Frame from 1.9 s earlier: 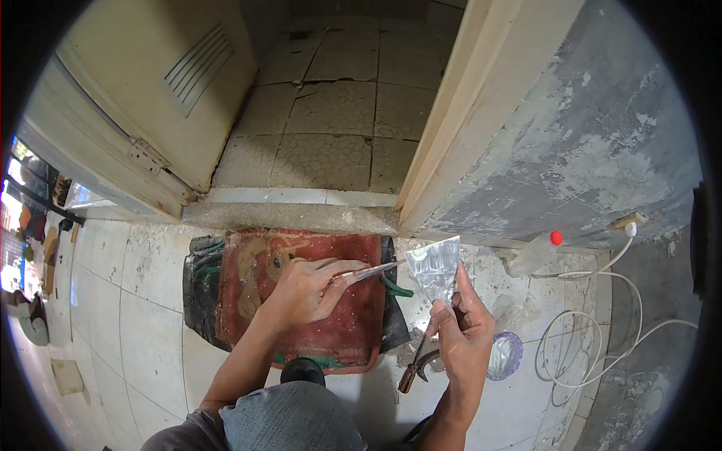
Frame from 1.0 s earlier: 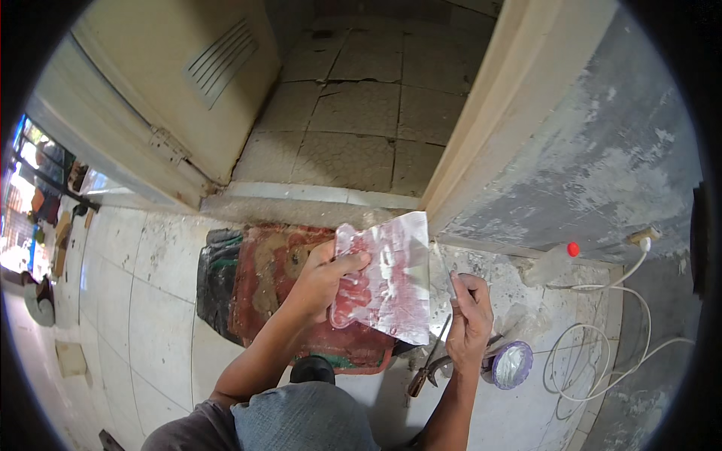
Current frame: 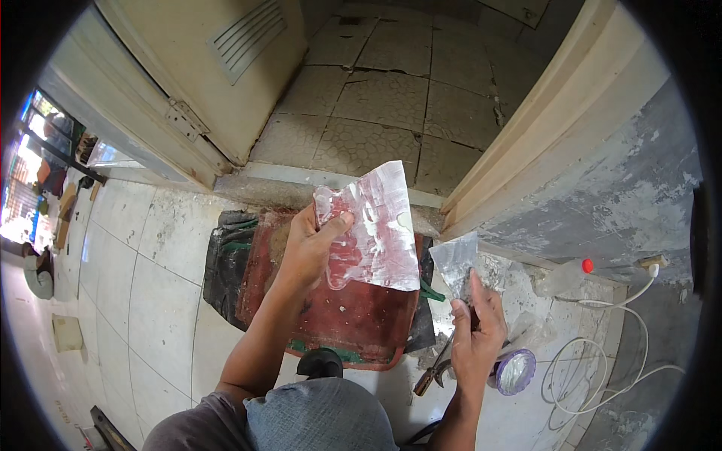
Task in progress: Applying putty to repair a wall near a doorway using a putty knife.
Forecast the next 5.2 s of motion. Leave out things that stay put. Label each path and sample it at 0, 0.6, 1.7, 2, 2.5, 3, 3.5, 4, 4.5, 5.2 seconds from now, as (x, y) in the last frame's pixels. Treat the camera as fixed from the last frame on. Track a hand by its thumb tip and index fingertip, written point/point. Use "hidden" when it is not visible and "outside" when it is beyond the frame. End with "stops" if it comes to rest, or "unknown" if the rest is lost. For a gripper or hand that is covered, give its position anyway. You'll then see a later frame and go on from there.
wide red plastic scraper: (369, 231) (369, 230) (373, 229) (372, 228) (377, 232) (377, 234) (378, 241) (364, 224) (370, 219) (386, 230)
metal putty knife with wooden handle: (459, 274) (439, 283) (441, 289) (441, 290) (460, 280) (459, 278) (454, 284) (440, 291) (403, 291) (408, 288)
left hand: (349, 217)/(352, 211) (352, 219)/(357, 211) (355, 221)/(358, 210) (355, 220)/(358, 209) (358, 221)/(363, 214) (360, 221)/(364, 213) (362, 227)/(366, 219) (348, 216)/(352, 209) (352, 217)/(357, 208) (368, 237)/(373, 230)
right hand: (459, 303)/(472, 273) (443, 315)/(451, 283) (456, 305)/(441, 300) (457, 306)/(441, 303) (459, 308)/(463, 285) (458, 310)/(468, 283) (460, 305)/(458, 288) (457, 309)/(441, 303) (421, 308)/(406, 304) (425, 307)/(408, 301)

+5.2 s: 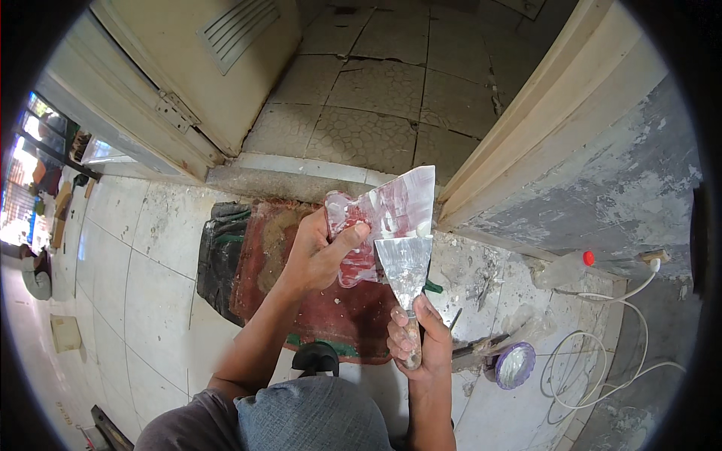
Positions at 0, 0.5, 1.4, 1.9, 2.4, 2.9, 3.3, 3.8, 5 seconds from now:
wide red plastic scraper: (381, 219) (384, 243) (376, 256) (374, 256) (369, 255) stops
metal putty knife with wooden handle: (405, 280) (420, 272) (538, 232) (576, 197) (574, 187) (569, 186) (546, 206) (585, 183) (588, 184)
left hand: (362, 227)/(368, 219) (380, 253)/(379, 247) (359, 253)/(358, 250) (356, 253)/(353, 253) (351, 251)/(351, 249) (349, 252)/(348, 250) stops
right hand: (423, 300)/(405, 293) (438, 298)/(419, 288) (520, 263)/(528, 240) (549, 224)/(574, 210) (545, 212)/(571, 202) (536, 207)/(566, 197) (522, 226)/(545, 213) (554, 207)/(581, 195) (553, 212)/(582, 200)

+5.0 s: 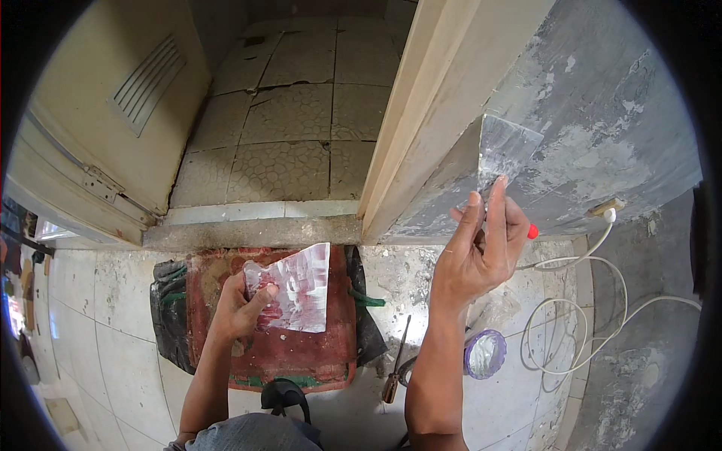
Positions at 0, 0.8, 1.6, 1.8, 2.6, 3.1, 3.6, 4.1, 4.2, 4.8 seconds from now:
wide red plastic scraper: (291, 290) (289, 290) (292, 289) (294, 289) (291, 290) (290, 289) (293, 289) (282, 277) (259, 264) (332, 269)
metal putty knife with wooden handle: (501, 161) (463, 205) (445, 220) (435, 217) (414, 237) (408, 243) (401, 258) (415, 258) (439, 230) (643, 208)
left hand: (272, 288)/(272, 285) (272, 286)/(271, 286) (274, 286)/(273, 286) (275, 287)/(274, 285) (272, 287)/(271, 282) (272, 288)/(270, 280) (272, 286)/(271, 276) (253, 272)/(252, 258) (232, 262)/(233, 245) (301, 265)/(292, 242)
right hand: (468, 202)/(497, 180) (441, 238)/(464, 220) (421, 249)/(442, 233) (416, 245)/(435, 227) (403, 261)/(415, 246) (396, 268)/(409, 252) (394, 279)/(403, 263) (404, 283)/(418, 259) (418, 268)/(440, 242) (618, 238)/(641, 220)

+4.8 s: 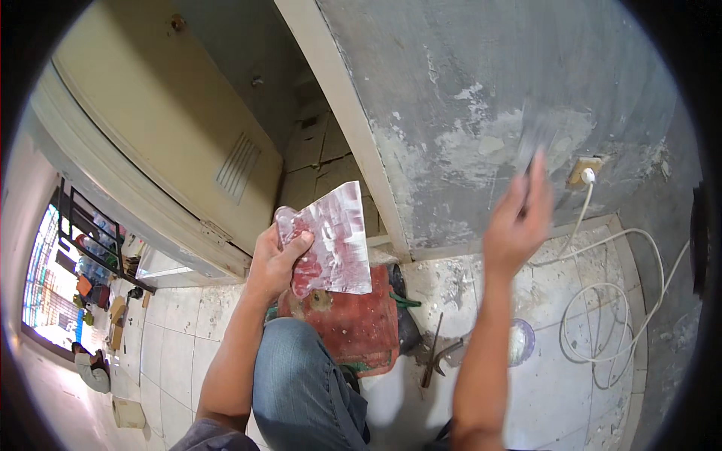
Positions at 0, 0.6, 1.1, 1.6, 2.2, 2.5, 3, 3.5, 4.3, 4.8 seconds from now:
wide red plastic scraper: (327, 241) (438, 328) (399, 317) (390, 300) (386, 290) (388, 287) (381, 282) (377, 280) (385, 278) (386, 276)
metal putty knife with wooden handle: (532, 144) (558, 342) (480, 253) (455, 172) (463, 212) (477, 190) (475, 228) (487, 226) (574, 152) (590, 131)
left hand: (311, 236)/(312, 232) (437, 316)/(435, 311) (410, 307)/(406, 301) (398, 293)/(394, 285) (397, 281)/(392, 274) (398, 278)/(392, 272) (391, 273)/(387, 268) (385, 269)/(380, 265) (392, 267)/(391, 264) (395, 265)/(391, 261)
right hand: (519, 182)/(537, 155) (554, 358)/(564, 336) (480, 284)/(493, 258) (454, 209)/(459, 178) (463, 235)/(469, 209) (467, 228)/(478, 200) (469, 245)/(479, 228) (483, 243)/(489, 228) (564, 173)/(559, 172) (583, 152)/(577, 148)

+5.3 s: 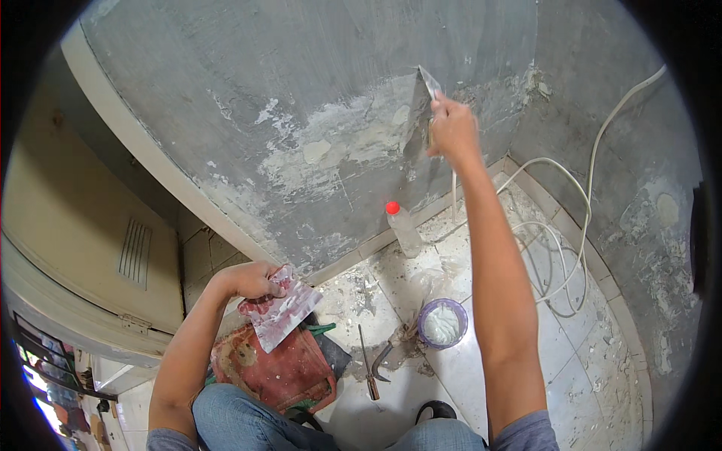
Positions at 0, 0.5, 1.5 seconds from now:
metal putty knife with wooden handle: (432, 87) (425, 123) (424, 90)
right hand: (432, 106)/(425, 116) (425, 144)/(419, 143) (421, 119)/(418, 112)

